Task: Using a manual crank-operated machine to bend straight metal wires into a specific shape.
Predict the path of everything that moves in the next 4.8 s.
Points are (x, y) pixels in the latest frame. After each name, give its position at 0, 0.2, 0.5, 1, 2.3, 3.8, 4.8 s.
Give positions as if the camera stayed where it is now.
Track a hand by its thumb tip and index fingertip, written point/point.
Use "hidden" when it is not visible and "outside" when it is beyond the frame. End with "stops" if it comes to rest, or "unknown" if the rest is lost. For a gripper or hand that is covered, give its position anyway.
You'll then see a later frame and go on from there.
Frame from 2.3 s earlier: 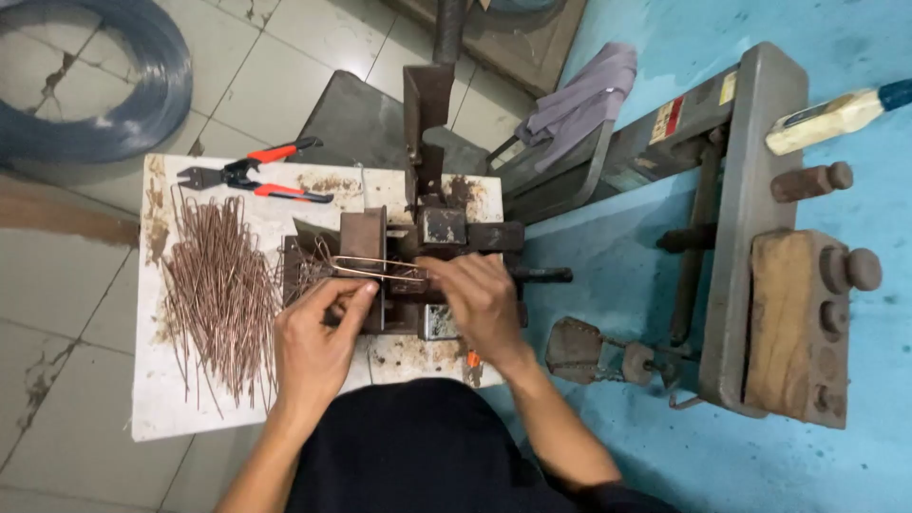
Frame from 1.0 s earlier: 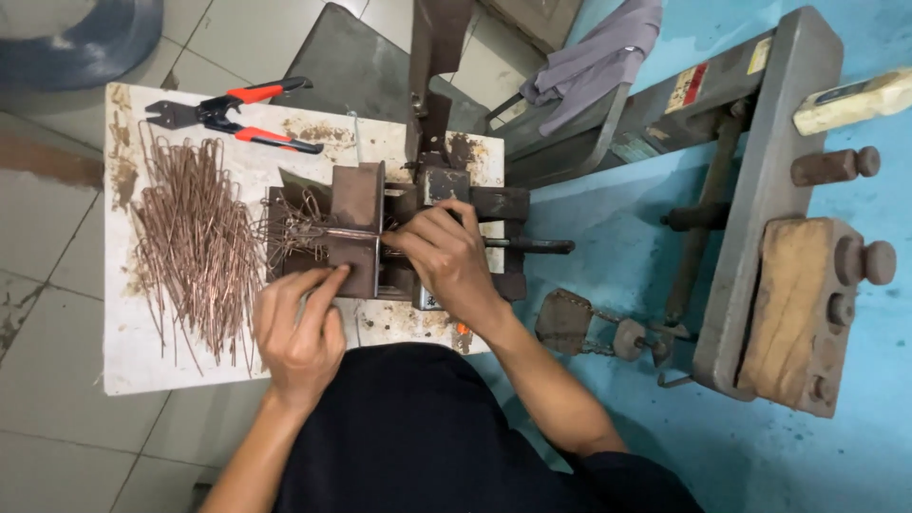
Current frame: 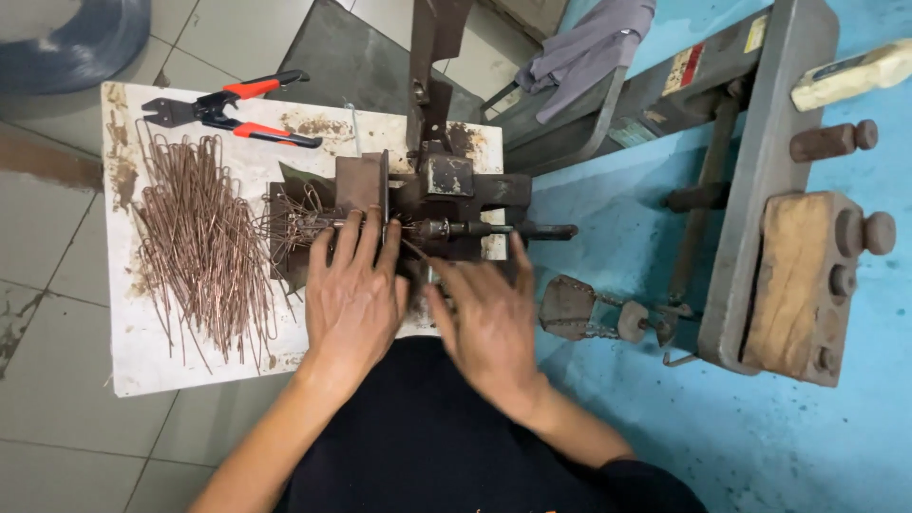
metal crank handle with spindle: (553, 231) (553, 231) (553, 231) (538, 228) (540, 231) (594, 221) (538, 237)
hinged metal clamp lever: (435, 43) (435, 43) (435, 43) (435, 43) (435, 43) (530, 48) (446, 249)
left hand: (396, 273)/(395, 232) (423, 263)/(394, 221) (408, 265)/(396, 226) (406, 274)/(400, 225) (377, 268)/(386, 202) (571, 29)/outside (472, 363)/(471, 375)
right hand: (425, 285)/(432, 269) (403, 331)/(406, 297) (530, 239)/(554, 217) (570, 213)/(556, 211) (524, 269)/(541, 241) (642, 219)/(634, 185) (527, 316)/(527, 323)

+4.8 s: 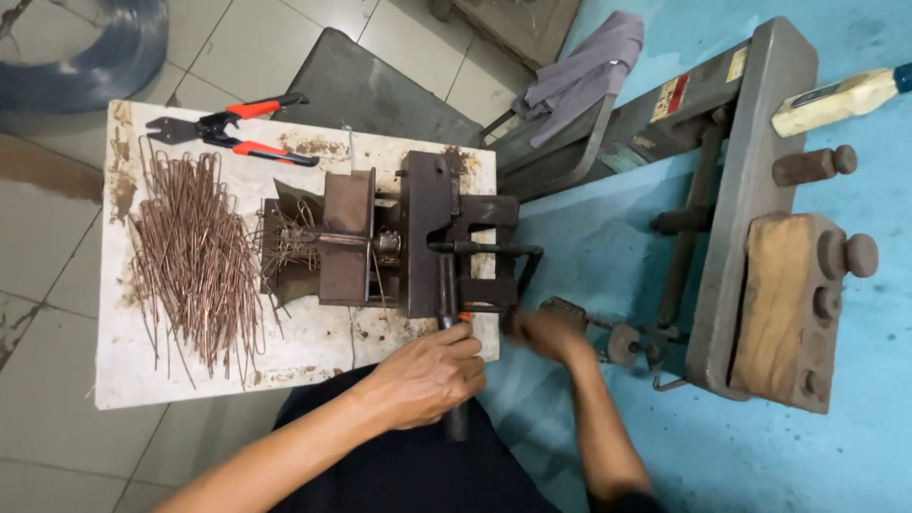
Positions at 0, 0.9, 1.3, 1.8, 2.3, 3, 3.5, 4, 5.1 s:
metal crank handle with spindle: (533, 256) (531, 257) (560, 233) (532, 260) (548, 223) (562, 243) (525, 267) (564, 231) (529, 260)
left hand: (460, 377)/(459, 389) (479, 371)/(464, 379) (488, 375)/(466, 382) (485, 380)/(464, 384) (487, 361)/(456, 387) (483, 360)/(453, 386) (488, 379)/(465, 387) (490, 366)/(461, 391) (495, 393)/(484, 376)
right hand: (522, 336)/(521, 343) (511, 326)/(515, 322) (621, 177)/(633, 177) (533, 333)/(532, 320) (583, 141)/(574, 137) (657, 253)/(652, 229) (516, 322)/(507, 308) (620, 169)/(606, 160) (494, 322)/(507, 307)

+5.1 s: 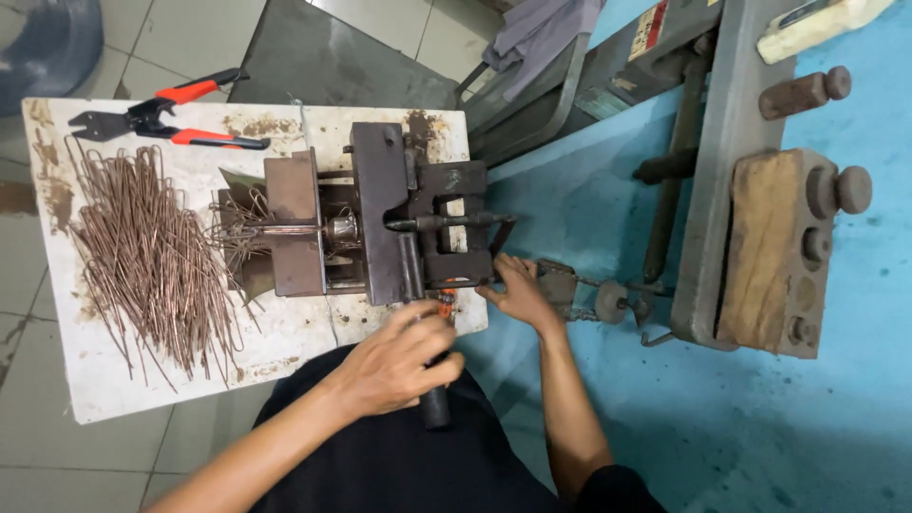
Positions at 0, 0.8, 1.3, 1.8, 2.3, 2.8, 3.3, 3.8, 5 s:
hinged metal clamp lever: (399, 249) (345, 19) stops
hairpin-shaped copper wire: (338, 228) (338, 228) hidden hidden hidden (394, 225) (383, 217) (386, 206) hidden
left hand: (468, 373)/(456, 358) (463, 253)/(471, 245) (340, 238)/(339, 238) (337, 243)/(333, 243) (394, 251)/(406, 247) (379, 218)/(369, 190) (392, 241)/(375, 204) (370, 246)/(354, 207) (181, 245)/(156, 238)
right hand: (477, 292)/(489, 275) (538, 192)/(517, 208) (542, 196)/(519, 213) (539, 196)/(519, 213) (540, 195)/(520, 210) (398, 260)/(409, 213) (397, 241)/(394, 232) (413, 228)/(407, 220) (279, 265)/(275, 219)

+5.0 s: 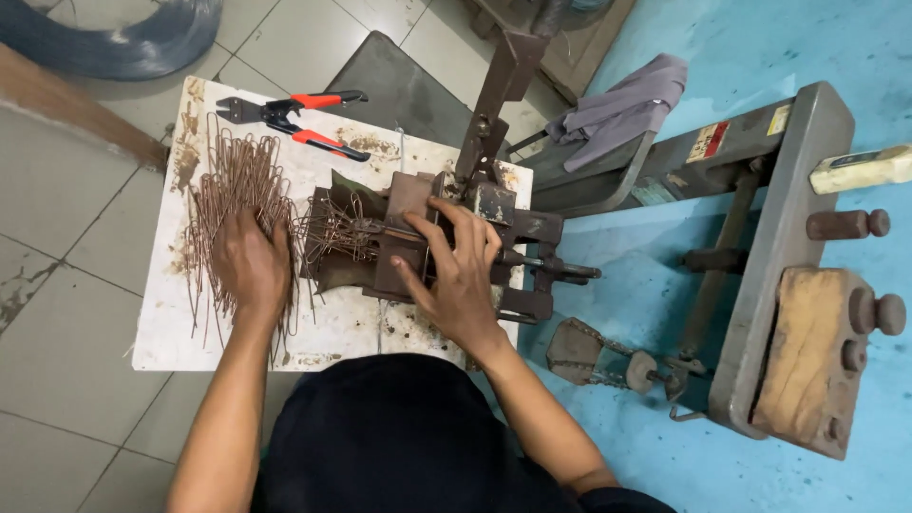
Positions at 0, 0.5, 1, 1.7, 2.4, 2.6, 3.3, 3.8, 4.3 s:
hairpin-shaped copper wire: hidden hidden hidden hidden (419, 239) (430, 240) (426, 238) (430, 236) (443, 239)
left hand: (274, 223)/(256, 211) (264, 202)/(259, 207) (250, 249)/(250, 239) (290, 242)/(292, 244) (402, 246)/(379, 199) (404, 241)/(408, 225) (380, 243)/(407, 205) (397, 259)/(426, 239) (423, 272)/(448, 240)
right hand: (395, 257)/(406, 217) (394, 252)/(406, 219) (394, 252)/(406, 220) (395, 250)/(410, 219) (456, 249)/(439, 232) (473, 253)/(460, 249) (463, 243)/(455, 242) (440, 240)/(440, 242) (472, 259)/(479, 240)

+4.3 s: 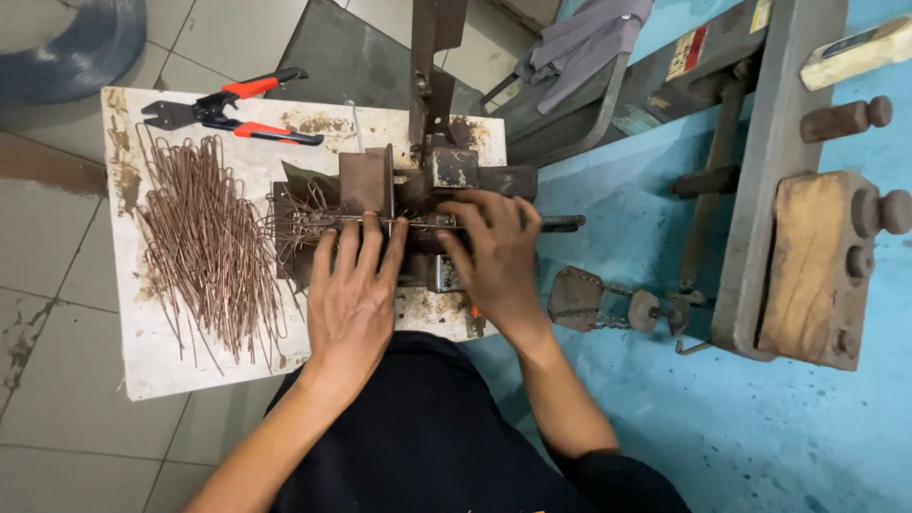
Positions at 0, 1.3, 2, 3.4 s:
metal crank handle with spindle: (560, 222) (541, 222) (532, 222) (569, 224)
left hand: (384, 261)/(406, 221) (391, 253)/(407, 225) (388, 262)/(403, 222) (380, 254)/(398, 187)
right hand: (438, 235)/(441, 213) (574, 211)/(581, 200) (567, 212)/(572, 201) (603, 236)/(602, 248)

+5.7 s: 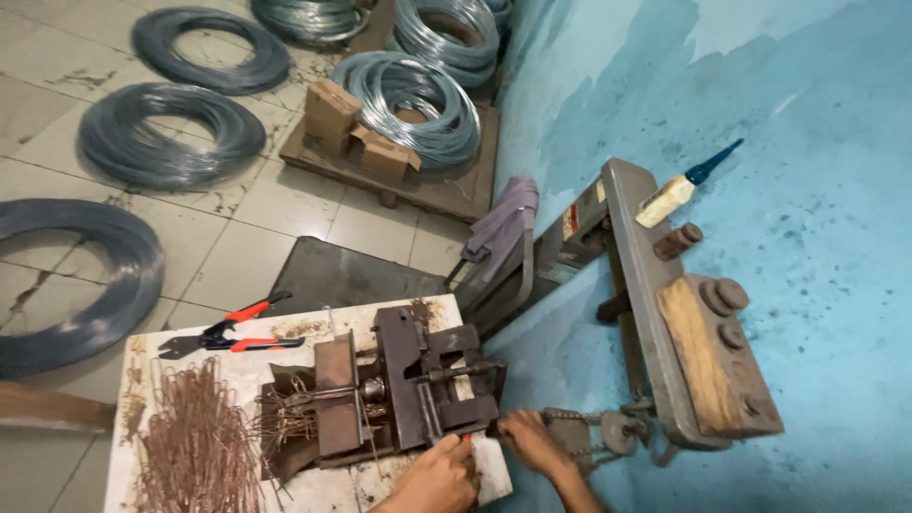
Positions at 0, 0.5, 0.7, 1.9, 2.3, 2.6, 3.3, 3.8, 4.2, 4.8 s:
metal crank handle with spindle: (499, 376) (524, 352) (503, 324) (507, 335) (509, 375) (520, 395) (505, 367) (531, 384) (503, 336) (520, 402)
hinged metal clamp lever: (416, 388) (421, 396) (422, 391) (417, 398) (421, 403) stops
left hand: (475, 488)/(451, 500) (469, 497)/(465, 493) (464, 479)/(465, 481) (466, 483)/(456, 497) (468, 478)/(460, 494) (462, 486)/(456, 500) stops
right hand: (508, 435)/(503, 428) (586, 334)/(573, 321) (509, 271)/(501, 258) (522, 277)/(519, 267) (491, 411)/(493, 397) (578, 484)/(580, 465) (484, 349)/(478, 336) (603, 446)/(598, 420) (505, 287)/(498, 273) (551, 500)/(543, 472)

